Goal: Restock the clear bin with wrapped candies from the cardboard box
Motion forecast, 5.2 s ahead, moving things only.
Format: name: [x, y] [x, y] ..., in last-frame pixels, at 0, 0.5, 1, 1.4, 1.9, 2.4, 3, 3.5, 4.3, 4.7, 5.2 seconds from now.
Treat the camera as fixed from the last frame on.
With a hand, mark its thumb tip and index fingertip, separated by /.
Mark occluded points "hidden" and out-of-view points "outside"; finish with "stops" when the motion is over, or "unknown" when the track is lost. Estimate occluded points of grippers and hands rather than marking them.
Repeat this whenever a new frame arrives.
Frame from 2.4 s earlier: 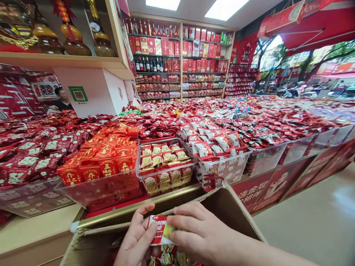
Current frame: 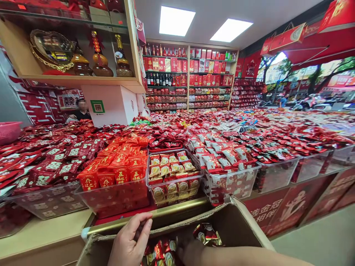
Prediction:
red and gold durian candy: hidden hidden hidden [163, 243] [169, 239] [169, 244] [165, 241] [165, 242] [171, 240] [162, 227] [161, 227]
left hand: [152, 224]/[152, 217] [154, 223]/[155, 217] [155, 223]/[156, 216] [150, 219]/[155, 214] [167, 229]/[166, 235] [167, 230]/[164, 237] [161, 225]/[160, 230] [159, 225]/[161, 218] [168, 231]/[165, 218] [160, 221]/[153, 216] [156, 222]/[152, 210]

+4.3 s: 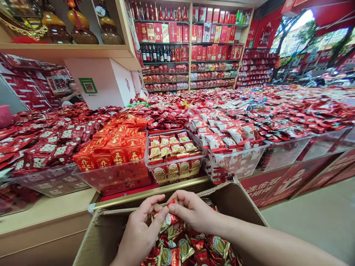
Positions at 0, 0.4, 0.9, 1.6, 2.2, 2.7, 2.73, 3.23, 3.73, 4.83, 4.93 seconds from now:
red and gold durian candy: [170, 214] [162, 204] [160, 204] [156, 162] [153, 141] stops
left hand: [167, 208]/[164, 196] [159, 199]/[152, 194] [155, 200]/[150, 189] [150, 197]/[151, 194] [150, 199]/[153, 197] [150, 199]/[153, 198] [150, 199]/[153, 198] [150, 199]/[152, 197] [154, 198]/[155, 196] [169, 211]/[162, 191] [171, 211]/[161, 189]
right hand: [168, 207]/[169, 208] [167, 229]/[164, 214] [168, 215]/[166, 211] [160, 138]/[156, 139] [160, 144]/[154, 143] [155, 141]/[148, 140] [155, 141]/[148, 140] [155, 135]/[147, 132] [189, 258]/[181, 237] [172, 203]/[175, 205] [174, 199]/[180, 209]

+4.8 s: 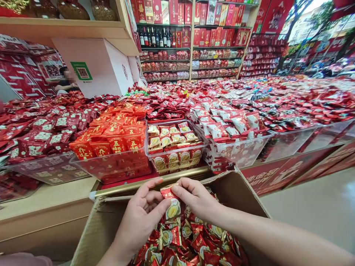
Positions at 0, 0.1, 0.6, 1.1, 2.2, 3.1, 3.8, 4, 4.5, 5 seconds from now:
red and gold durian candy: [171, 203] [173, 202] [168, 191] [167, 188] [161, 128] [160, 129] [162, 129] stops
left hand: [169, 198]/[161, 179] [171, 199]/[160, 178] [168, 194]/[150, 171] [168, 193]/[149, 169] [142, 184]/[142, 172] [142, 184]/[142, 173] stops
right hand: [172, 191]/[174, 193] [174, 187]/[180, 197] [172, 192]/[175, 191] [172, 199]/[175, 185] [164, 128]/[162, 128] [165, 130]/[156, 127] [163, 126]/[159, 125] [171, 132]/[169, 131] [175, 139]/[173, 137] [168, 138]/[169, 137]

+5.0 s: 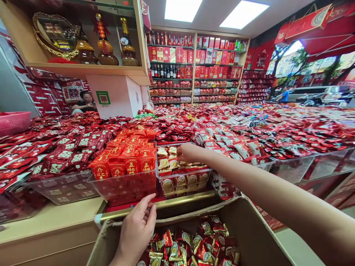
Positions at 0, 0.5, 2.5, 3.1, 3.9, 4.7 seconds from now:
red and gold durian candy: hidden hidden hidden [174, 215] [178, 224] [176, 208]
left hand: [156, 206]/[155, 196] [155, 207]/[155, 196] [155, 207]/[157, 201] [175, 211]/[173, 202] [172, 209]/[183, 211] [176, 212]/[170, 204]
right hand: [179, 160]/[179, 158] [174, 166]/[175, 162] outside/[163, 263] [180, 197]/[183, 211] [183, 207]/[190, 219] [187, 199]/[185, 195]

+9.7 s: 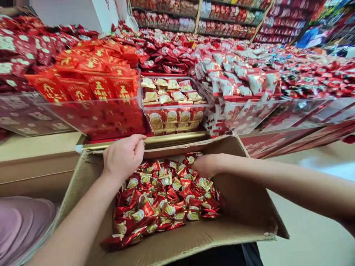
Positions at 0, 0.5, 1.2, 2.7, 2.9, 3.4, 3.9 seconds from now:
red and gold durian candy: hidden hidden hidden [175, 157] [172, 162] [172, 162] [161, 145]
left hand: [142, 141]/[145, 137] [144, 141]/[147, 135] [145, 141]/[147, 136] [173, 152]/[165, 140] [178, 161]/[165, 142] [181, 167]/[159, 143] [173, 150]/[164, 136]
right hand: [205, 179]/[199, 178] [187, 212]/[173, 199] [196, 199]/[193, 198] [165, 132]/[176, 141] [164, 139]/[173, 148] [163, 134]/[171, 148] [166, 131]/[168, 138]

